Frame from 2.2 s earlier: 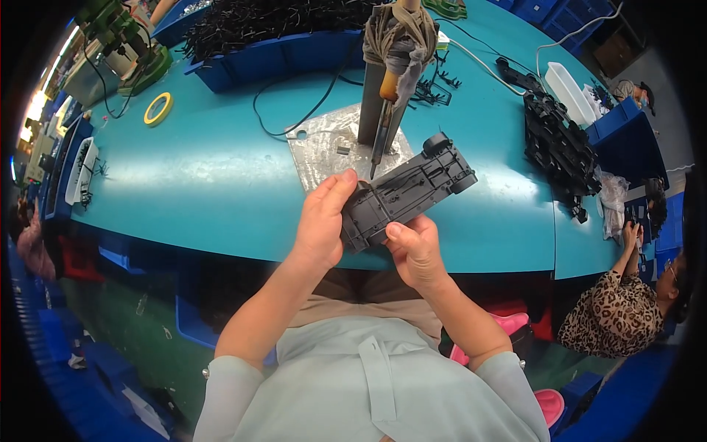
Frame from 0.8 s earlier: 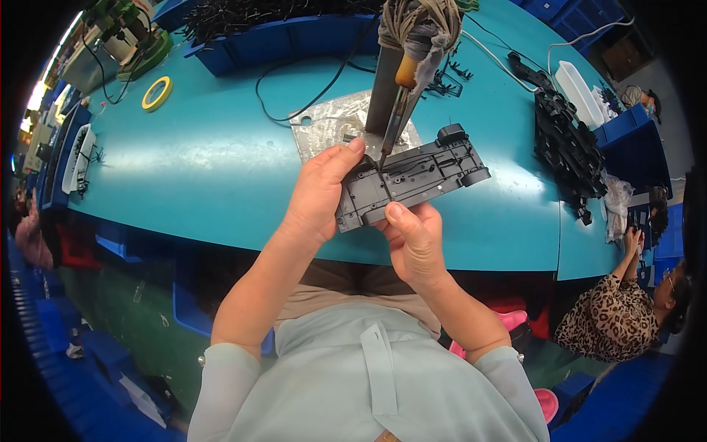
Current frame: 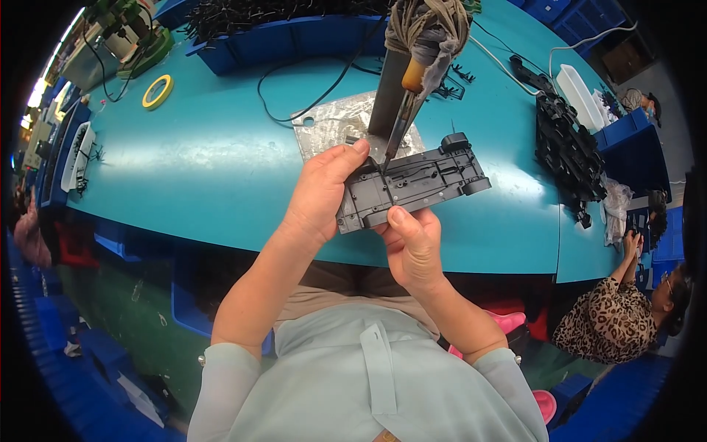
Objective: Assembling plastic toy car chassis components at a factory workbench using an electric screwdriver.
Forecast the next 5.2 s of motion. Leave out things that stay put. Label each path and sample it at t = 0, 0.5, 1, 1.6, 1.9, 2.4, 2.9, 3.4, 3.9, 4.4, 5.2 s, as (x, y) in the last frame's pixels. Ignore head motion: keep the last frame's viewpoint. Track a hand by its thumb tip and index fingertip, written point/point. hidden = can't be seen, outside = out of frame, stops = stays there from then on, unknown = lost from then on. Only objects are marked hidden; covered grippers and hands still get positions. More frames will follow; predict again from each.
black plastic toy car chassis: (413, 185) (412, 186) (410, 186) (411, 186) (410, 185) (408, 187) (403, 179) stops
left hand: (362, 141)/(371, 156) (364, 139)/(374, 158) (364, 137)/(374, 155) (368, 137)/(375, 157) (369, 136)/(376, 155) (360, 145)/(367, 161) (358, 134)/(366, 150) (356, 129)/(368, 143) (356, 128)/(372, 144) (356, 128)/(370, 145) (359, 135)/(366, 151)
right hand: (396, 209)/(385, 189) (396, 210)/(384, 191) (391, 208)/(381, 188) (394, 206)/(387, 188) (398, 206)/(387, 185) (391, 214)/(389, 194) (386, 200)/(382, 187) (385, 195)/(382, 182) unknown

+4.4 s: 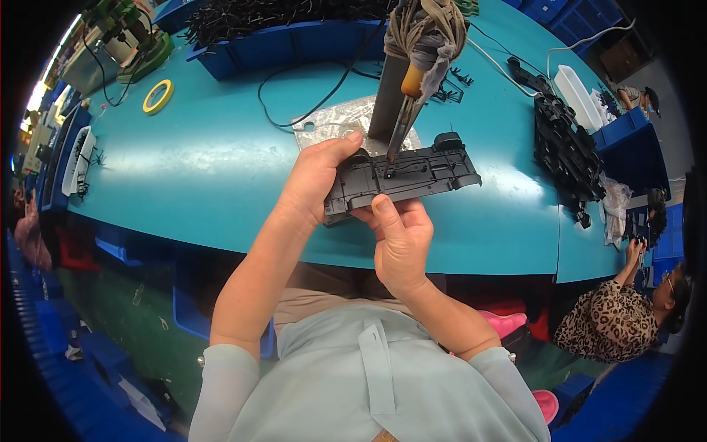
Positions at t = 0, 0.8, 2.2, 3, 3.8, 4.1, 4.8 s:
black plastic toy car chassis: (403, 177) (405, 181) (408, 163) stops
right hand: (383, 196)/(380, 185) (390, 204)/(386, 192) (372, 194)/(379, 184) (372, 190)/(380, 181) (370, 190)/(381, 180) (370, 189)/(380, 179) (374, 193)/(383, 183)

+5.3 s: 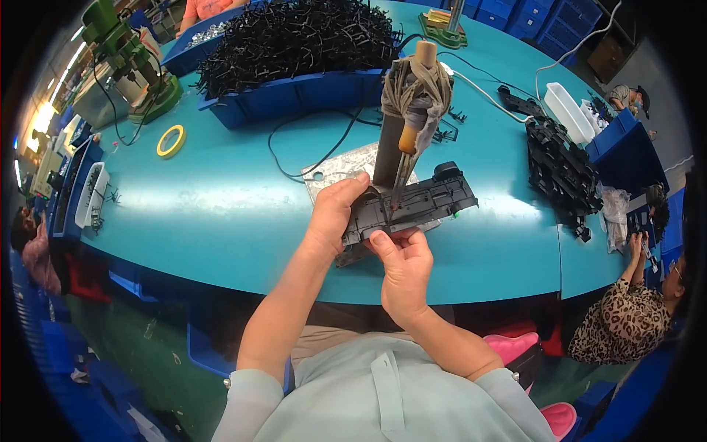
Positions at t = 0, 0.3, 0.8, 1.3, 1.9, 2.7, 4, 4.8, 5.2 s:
black plastic toy car chassis: (408, 207) (406, 219) (450, 292) (397, 329) (396, 339) (398, 345) (389, 332) (371, 310) (381, 313)
left hand: (365, 174)/(375, 189) (361, 184)/(366, 200) (389, 279)/(395, 264) (380, 273)/(384, 266) (381, 299)/(383, 300) (385, 315)/(381, 317) (376, 308)/(372, 302) (341, 288)/(339, 263) (354, 283)/(368, 271)
right hand: (376, 236)/(387, 223) (381, 247)/(388, 237) (411, 332)/(426, 296) (425, 308)/(416, 309) (415, 304)/(417, 300) (418, 309)/(425, 308) (408, 299)/(421, 286) (369, 306)/(374, 271) (405, 291)/(395, 268)

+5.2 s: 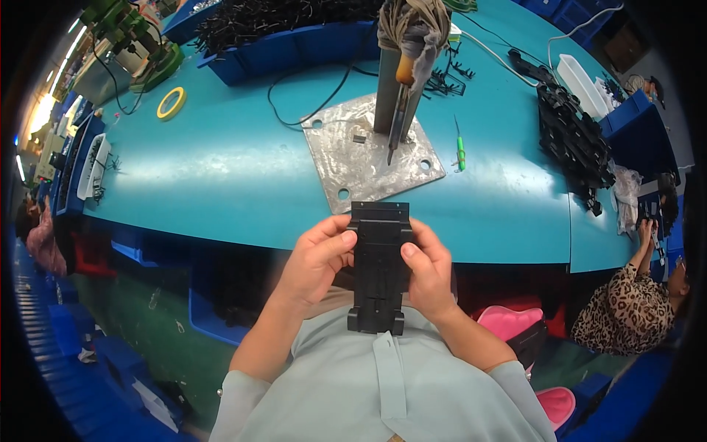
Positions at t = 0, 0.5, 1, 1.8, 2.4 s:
black plastic toy car chassis: (379, 269) (386, 259) (396, 241) (392, 237) (390, 235)
left hand: (351, 233)/(367, 222) (360, 209)/(369, 203) (368, 178)/(379, 183) (363, 171)/(378, 174) (364, 169)/(381, 174)
right hand: (405, 244)/(395, 221) (415, 223)/(403, 209) (431, 196)/(418, 188) (432, 189)/(417, 181) (429, 184)/(419, 180)

